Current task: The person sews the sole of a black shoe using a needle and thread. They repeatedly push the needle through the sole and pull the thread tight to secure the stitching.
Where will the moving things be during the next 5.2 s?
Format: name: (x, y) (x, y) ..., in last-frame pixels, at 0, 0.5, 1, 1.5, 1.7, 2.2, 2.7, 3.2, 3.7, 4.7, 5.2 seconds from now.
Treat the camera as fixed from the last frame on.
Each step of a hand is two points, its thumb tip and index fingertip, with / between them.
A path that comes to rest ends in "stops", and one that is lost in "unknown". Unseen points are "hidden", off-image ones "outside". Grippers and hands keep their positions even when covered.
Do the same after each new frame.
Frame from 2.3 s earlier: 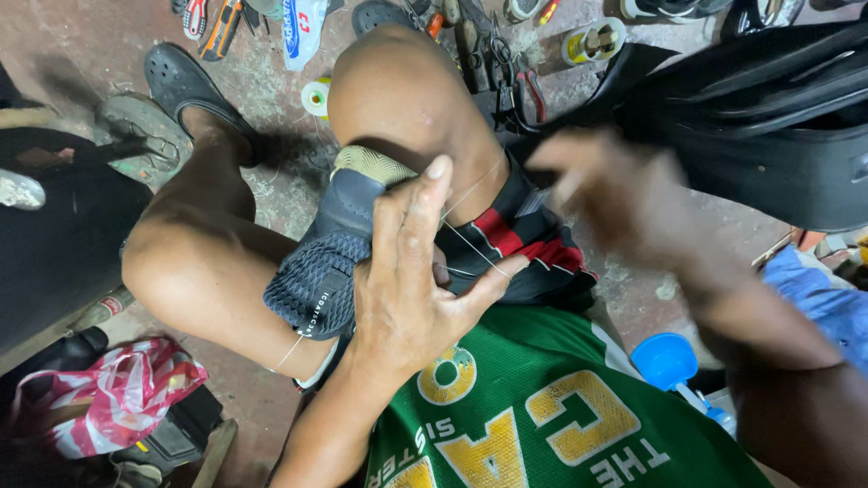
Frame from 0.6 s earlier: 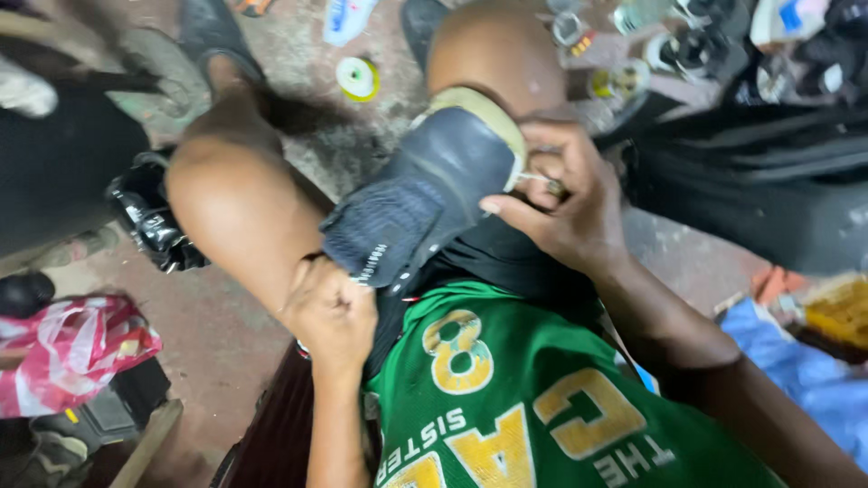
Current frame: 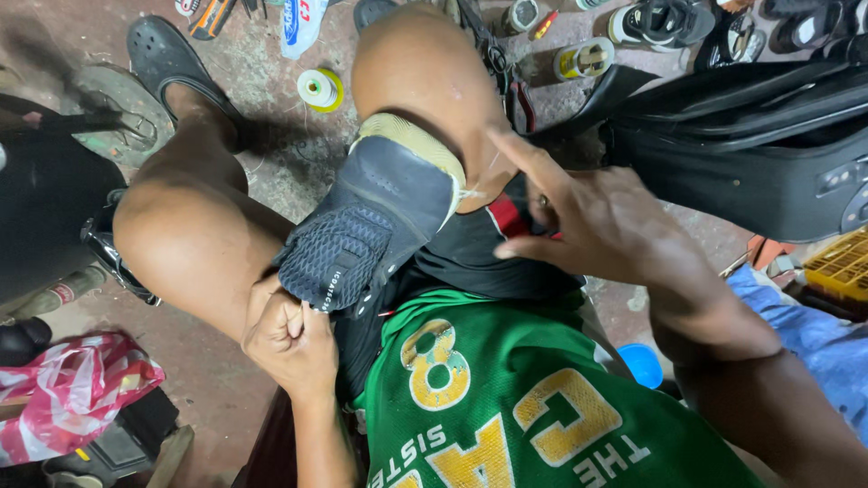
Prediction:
black shoe with tan sole: (373, 217) (372, 218) (375, 218) (366, 222) (362, 220) (377, 212) (382, 254) (392, 238) (390, 237) (391, 247) (395, 246)
sewing awl with wooden handle: (541, 203) (504, 189) (517, 193) (483, 194) (472, 194) (505, 145) (583, 124) (498, 184) (485, 188) (487, 176) (486, 180)
white sewing thread: (477, 183) (470, 200) (476, 136) (488, 125) (476, 120) (273, 327) (288, 313) stops
left hand: (313, 284)/(298, 328) (304, 291)/(295, 331) (328, 296)/(321, 277) (324, 318)/(309, 342) (319, 310)/(308, 337) (330, 263)/(361, 250) (255, 259)/(311, 218) (278, 242)/(377, 190) (269, 248)/(379, 193) (287, 271)/(348, 232) (314, 294)/(365, 228)
right hand: (499, 253)/(500, 126) (461, 225)/(478, 180) (469, 215)/(483, 211) (407, 193)/(440, 201) (438, 177)/(460, 186) (465, 135)/(475, 151) (584, 92)/(557, 109) (499, 196)/(476, 176) (489, 203)/(465, 179) (505, 196)/(474, 176) (515, 185)/(484, 181)

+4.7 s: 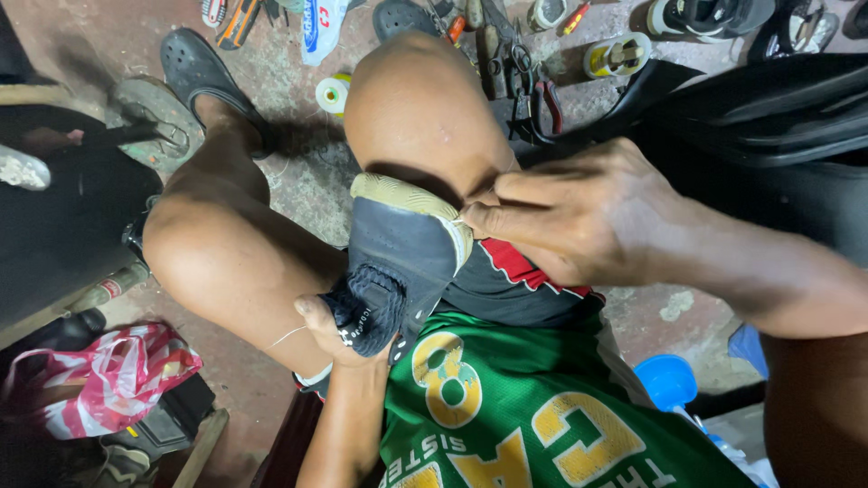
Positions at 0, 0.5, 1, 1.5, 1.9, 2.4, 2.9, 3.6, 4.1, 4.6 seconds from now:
black shoe with tan sole: (400, 264) (402, 266) (404, 267) (402, 269) (400, 268) (410, 264) (411, 253) (379, 266) (386, 261) (366, 279)
sewing awl with wooden handle: (477, 221) (478, 225) (488, 225) (503, 223) (486, 227) (478, 232) (510, 226) (558, 218) stops
white sewing thread: (287, 335) (287, 335) (287, 335) (287, 335) (287, 335) (287, 335) (287, 335) (316, 335) (300, 322) (313, 340)
left hand: (296, 289)/(359, 248) (317, 318)/(375, 244) (324, 314)/(379, 243) (330, 309)/(379, 240) (337, 295)/(379, 240) (353, 302)/(395, 257) (322, 295)/(389, 262) (278, 361)/(298, 372) (205, 388)/(152, 389) (269, 378)/(262, 378)
right hand: (505, 232)/(470, 214) (515, 222)/(481, 218) (510, 224)/(485, 219) (491, 223)/(489, 217) (490, 227)/(475, 209) (505, 228)/(491, 225) (474, 247)/(455, 210) (374, 308)/(353, 285) (395, 273)/(380, 244) (375, 294)/(349, 267)

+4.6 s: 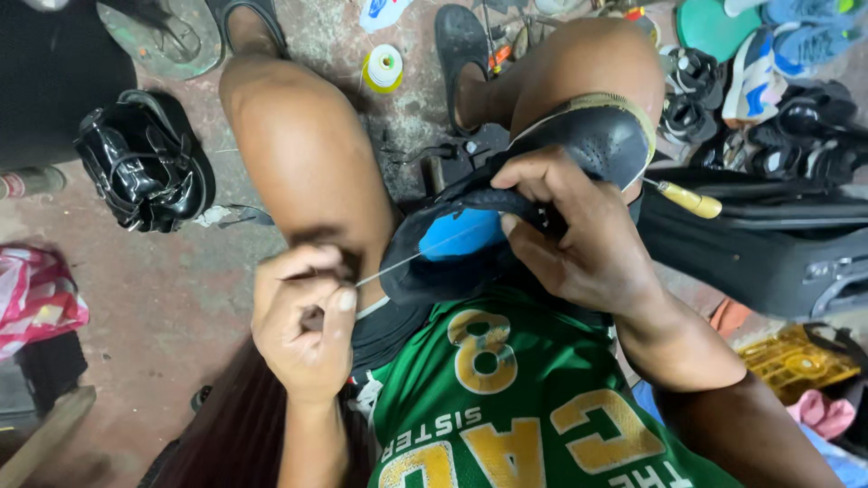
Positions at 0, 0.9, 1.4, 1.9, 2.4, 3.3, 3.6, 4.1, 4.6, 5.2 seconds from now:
black shoe with tan sole: (513, 201) (524, 190) (505, 185) (477, 198) (489, 228) (437, 212) (434, 210) (431, 206) stops
sewing awl with wooden handle: (686, 199) (686, 199) (686, 199) (686, 199) (666, 201) (632, 204) (635, 199) (630, 194) (636, 184) (644, 170)
white sewing thread: (400, 263) (435, 285) (344, 262) (344, 259) (441, 234) (569, 202) (568, 200) (564, 199) hidden hidden
left hand: (350, 288)/(338, 288) (401, 314)/(399, 307) (445, 257)/(443, 261) (455, 230)/(451, 231) (462, 221)/(459, 221) (442, 212)/(442, 210) (438, 208)/(438, 206) (433, 202)/(434, 197) (448, 211)/(450, 205) (443, 212)/(445, 203)
right hand: (506, 221)/(508, 182) (501, 231)/(495, 186) (486, 262)/(463, 214) (484, 288)/(459, 265) (614, 218)/(634, 147) (644, 233)/(624, 192) (642, 235)/(624, 189) (645, 237)/(623, 183) (644, 190)/(651, 171) (609, 183)/(672, 188)

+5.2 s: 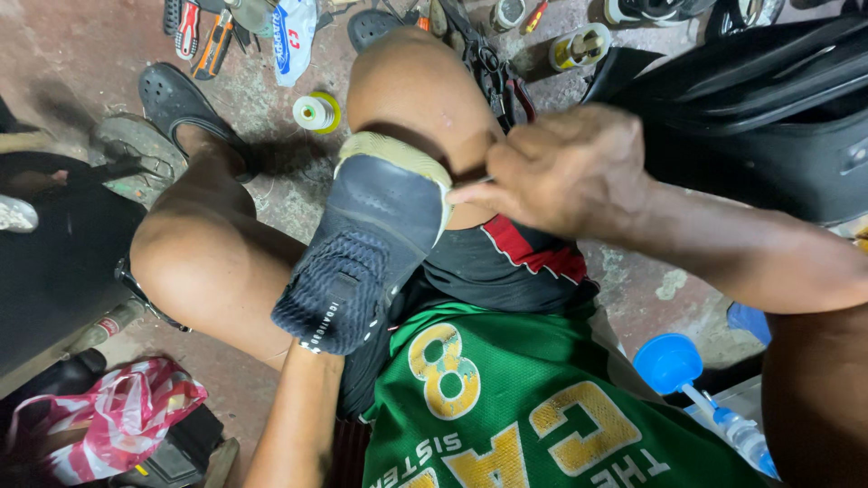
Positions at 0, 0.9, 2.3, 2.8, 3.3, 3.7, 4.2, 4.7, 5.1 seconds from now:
black shoe with tan sole: (366, 239) (353, 239) (346, 244) (384, 223) (364, 240) (356, 243) (359, 233) (372, 237) (370, 241)
sewing awl with wooden handle: (475, 182) (499, 170) hidden (528, 195) (490, 198) (478, 185) (471, 193) (527, 204) (517, 205)
white sewing thread: hidden (467, 189) (476, 227) (482, 204) (483, 192) (256, 353) (474, 176) (469, 188) (468, 201)
left hand: (376, 248)/(380, 236) (471, 213)/(474, 192) (506, 251)/(444, 141) (361, 292)/(324, 253) (311, 340)/(304, 365) (187, 390)/(202, 427) (332, 317)/(328, 297) (329, 317)/(335, 306) (332, 327)/(331, 308)
right hand: (465, 195)/(535, 174) (490, 218)/(549, 187) (764, 9)/(769, 30) (541, 196)/(508, 151) (438, 237)/(450, 148) (430, 217)/(441, 140) (423, 225)/(428, 148) (481, 264)/(483, 128) (477, 210)/(486, 190)

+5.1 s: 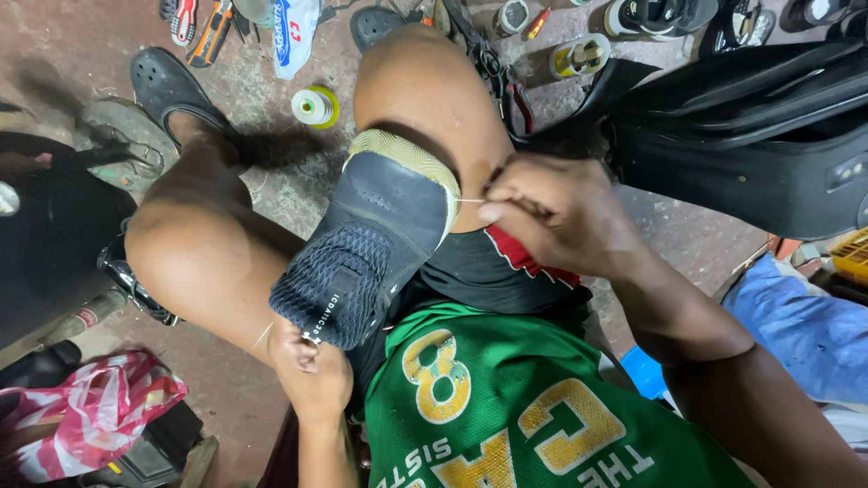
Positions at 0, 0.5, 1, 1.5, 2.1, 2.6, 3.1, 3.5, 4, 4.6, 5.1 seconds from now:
black shoe with tan sole: (369, 237) (363, 240) (369, 234) (378, 212) (376, 237) (374, 230) (377, 242) (373, 254) (385, 252) (394, 248) (397, 243)
sewing awl with wooden handle: (522, 206) (521, 164) (520, 105) (489, 112) (535, 82) (467, 152) (513, 145) (519, 157) (463, 211) (469, 206) (466, 198)
white sewing thread: (469, 201) (472, 136) (473, 144) (256, 280) (211, 316) (264, 300) stops
left hand: (328, 323)/(327, 304) (342, 316)/(344, 301) (325, 297)/(267, 270) (445, 200)/(333, 126) (124, 342)/(123, 325) (354, 296)/(361, 266) (235, 250)/(355, 184) (243, 263)/(351, 207) (255, 253)/(361, 202) (265, 251)/(360, 199) (282, 263)/(360, 211)
right hand: (481, 210)/(491, 190) (412, 220)/(439, 218) (489, 138)/(494, 166) (445, 110)/(459, 148) (550, 70)/(538, 78) (426, 143)/(404, 125) (506, 112)/(486, 103) (533, 166)/(513, 152) (478, 214)/(448, 194) (494, 214)/(456, 189) (507, 214)/(462, 184)

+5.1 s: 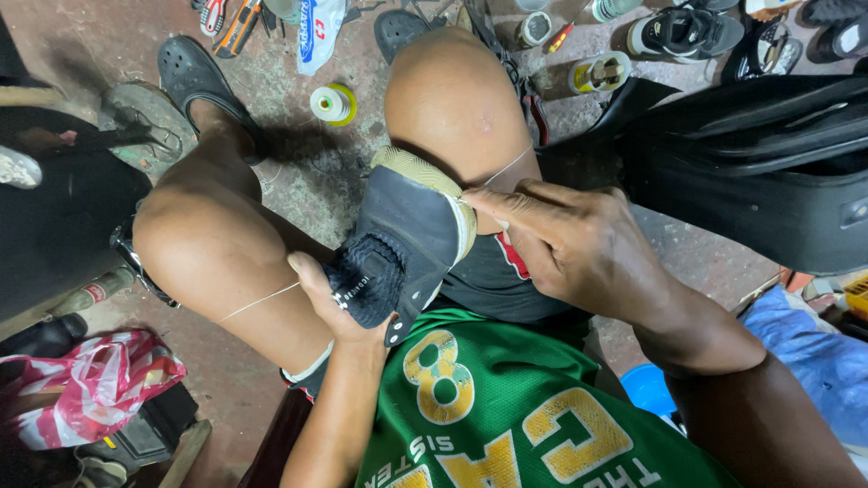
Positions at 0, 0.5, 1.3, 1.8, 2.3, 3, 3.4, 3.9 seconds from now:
sewing awl with wooden handle: (475, 205) (497, 197) (511, 202) (507, 204) (500, 205) (481, 201) (530, 198) (512, 216)
left hand: (290, 254)/(370, 210) (314, 280)/(398, 214) (343, 288)/(385, 228) (347, 288)/(386, 230) (346, 283)/(384, 231) (355, 286)/(391, 250) (362, 287)/(394, 260) (322, 283)/(375, 237)
right hand: (514, 224)/(472, 190) (542, 219)/(504, 191) (538, 207)/(511, 195) (521, 206)/(502, 205) (517, 208)/(501, 207) (507, 209)/(503, 201) (494, 205)/(486, 198) (490, 227)/(501, 189)

